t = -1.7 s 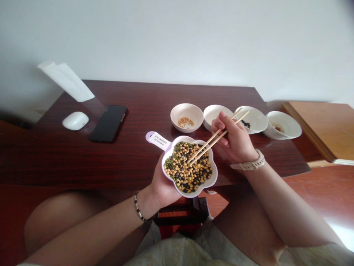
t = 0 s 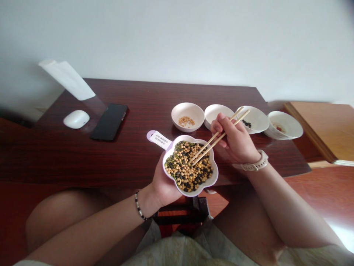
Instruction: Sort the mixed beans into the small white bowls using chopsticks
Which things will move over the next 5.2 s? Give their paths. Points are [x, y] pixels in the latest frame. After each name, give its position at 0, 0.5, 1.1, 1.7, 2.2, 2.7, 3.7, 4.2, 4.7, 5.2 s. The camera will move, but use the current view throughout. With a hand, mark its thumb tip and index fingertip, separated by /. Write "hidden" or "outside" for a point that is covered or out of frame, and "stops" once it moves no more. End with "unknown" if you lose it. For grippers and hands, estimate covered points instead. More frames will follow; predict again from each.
pair of wooden chopsticks: [218, 136] [218, 137] [217, 138] [221, 133] [237, 120] [233, 122] [222, 135] stops
yellow soybean: hidden hidden hidden [189, 157] [195, 123] hidden hidden hidden hidden hidden
right hand: [220, 112]/[220, 132] [220, 112]/[221, 131] [219, 113]/[219, 132] [228, 108]/[227, 129] [259, 97]/[245, 118] [248, 99]/[240, 118] [224, 109]/[224, 132] [226, 108]/[229, 129] [226, 109]/[226, 130] [225, 111]/[225, 131]

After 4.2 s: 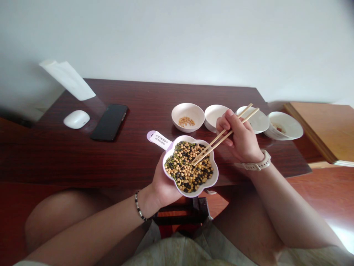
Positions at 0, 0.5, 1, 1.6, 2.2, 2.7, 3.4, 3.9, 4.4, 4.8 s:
pair of wooden chopsticks: [224, 135] [224, 135] [223, 135] [223, 136] [226, 134] [226, 134] [226, 134] [225, 135] [227, 134] [239, 121]
yellow soybean: hidden hidden hidden hidden hidden hidden hidden hidden [193, 162] [196, 131]
right hand: [226, 108]/[230, 130] [226, 110]/[226, 131] [225, 111]/[225, 131] [225, 111]/[225, 131] [227, 110]/[228, 131] [227, 109]/[231, 129] [227, 110]/[226, 130] [227, 110]/[226, 131] [231, 107]/[233, 128] [258, 96]/[246, 118]

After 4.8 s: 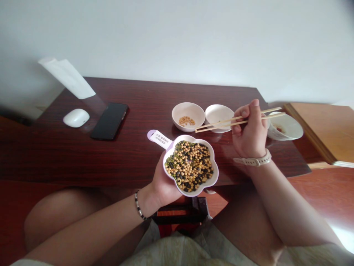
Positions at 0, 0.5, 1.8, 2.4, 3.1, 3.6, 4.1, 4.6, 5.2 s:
pair of wooden chopsticks: [240, 120] [241, 119] [222, 136] [220, 137] [219, 137] [229, 124] [235, 118] [220, 136] [216, 137]
yellow soybean: hidden hidden hidden hidden [194, 166] [194, 137] hidden hidden hidden
right hand: [258, 95]/[247, 118] [259, 97]/[244, 117] [226, 110]/[223, 132] [225, 110]/[222, 131] [225, 110]/[223, 130] [243, 98]/[240, 119] [255, 97]/[242, 115] [224, 110]/[225, 128] [216, 115]/[216, 133]

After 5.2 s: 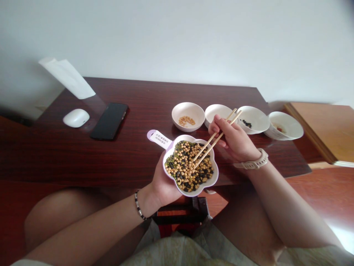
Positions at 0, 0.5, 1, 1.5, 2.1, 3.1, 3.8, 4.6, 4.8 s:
pair of wooden chopsticks: [216, 137] [217, 138] [215, 138] [215, 139] [225, 128] [232, 123] [214, 141] stops
yellow soybean: hidden hidden hidden [190, 169] [192, 144] hidden hidden hidden hidden
right hand: [216, 115]/[216, 133] [218, 113]/[219, 131] [216, 114]/[217, 131] [216, 114]/[219, 132] [235, 101]/[235, 121] [251, 98]/[239, 118] [219, 116]/[216, 133] [215, 119]/[214, 139] [215, 118]/[215, 138]

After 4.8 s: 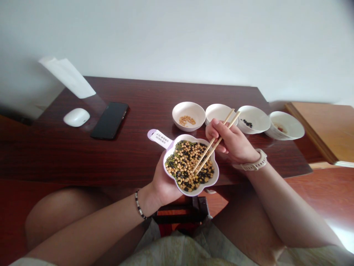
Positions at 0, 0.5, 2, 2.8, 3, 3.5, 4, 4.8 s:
pair of wooden chopsticks: [216, 142] [217, 141] [223, 130] [218, 132] [220, 131] [259, 111] [283, 108] [263, 113]
green mung bean: hidden hidden hidden hidden [180, 151] [213, 115] [225, 109] [220, 125]
right hand: [215, 118]/[216, 138] [219, 115]/[220, 134] [240, 103]/[231, 124] [227, 109]/[221, 129] [230, 107]/[225, 126] [275, 88]/[270, 107] [299, 93]/[286, 105] [282, 88]/[271, 108]

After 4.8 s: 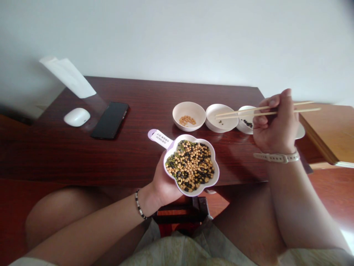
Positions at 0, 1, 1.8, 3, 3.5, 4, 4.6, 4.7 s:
pair of wooden chopsticks: [266, 112] [225, 130] [226, 130] [229, 129] [274, 109] [270, 111] [268, 112] [267, 112]
green mung bean: hidden hidden hidden [188, 148] [217, 116] [220, 121] stops
right hand: [285, 87]/[274, 107] [231, 108]/[226, 128] [232, 108]/[227, 127] [238, 104]/[233, 125] [285, 88]/[277, 106] [272, 98]/[260, 112] [270, 98]/[257, 112] [268, 97]/[256, 112]

